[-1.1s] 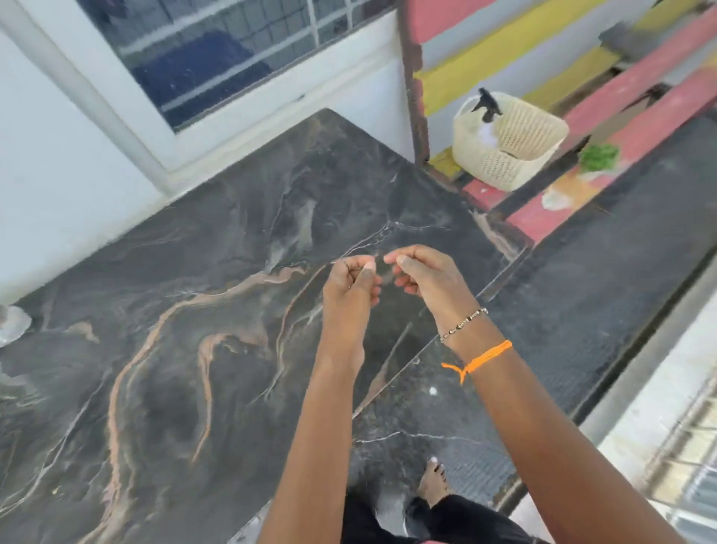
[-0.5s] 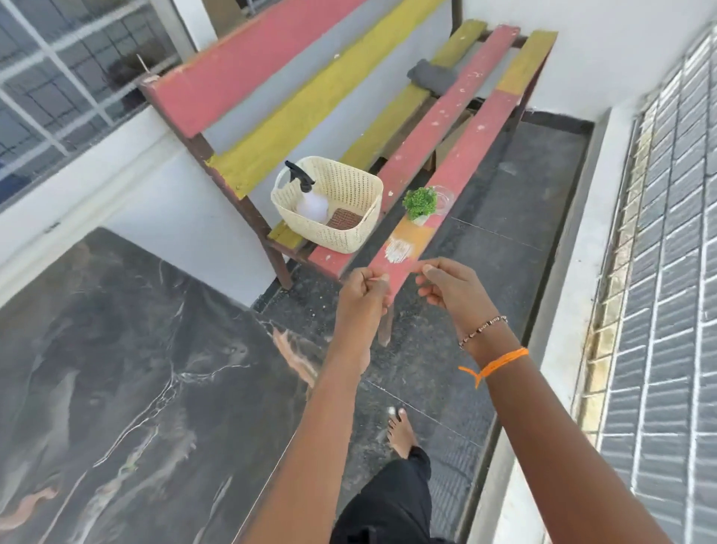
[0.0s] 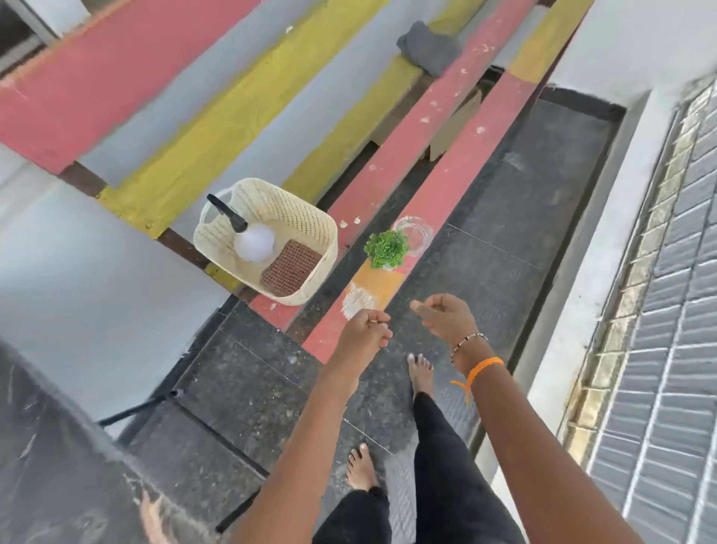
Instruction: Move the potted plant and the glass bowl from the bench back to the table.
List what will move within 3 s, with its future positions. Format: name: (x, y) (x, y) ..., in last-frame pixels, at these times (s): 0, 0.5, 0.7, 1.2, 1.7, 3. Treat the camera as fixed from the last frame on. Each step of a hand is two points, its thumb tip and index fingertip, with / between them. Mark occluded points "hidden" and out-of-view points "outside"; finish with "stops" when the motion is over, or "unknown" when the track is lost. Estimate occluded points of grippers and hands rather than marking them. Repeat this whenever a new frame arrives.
small green potted plant: (387, 250) (387, 250) (386, 251) (384, 240) (289, 299) outside
clear glass bowl: (413, 234) (413, 234) (411, 235) (410, 233) (340, 279) outside
left hand: (385, 330)/(391, 322) (390, 279)/(374, 267) (396, 269)/(373, 261) (398, 257)/(380, 251) (314, 325)/(298, 316) outside
right hand: (411, 304)/(422, 312) (432, 240)/(427, 239) (431, 239)/(432, 231) (427, 239)/(429, 230) (363, 282)/(367, 273) outside

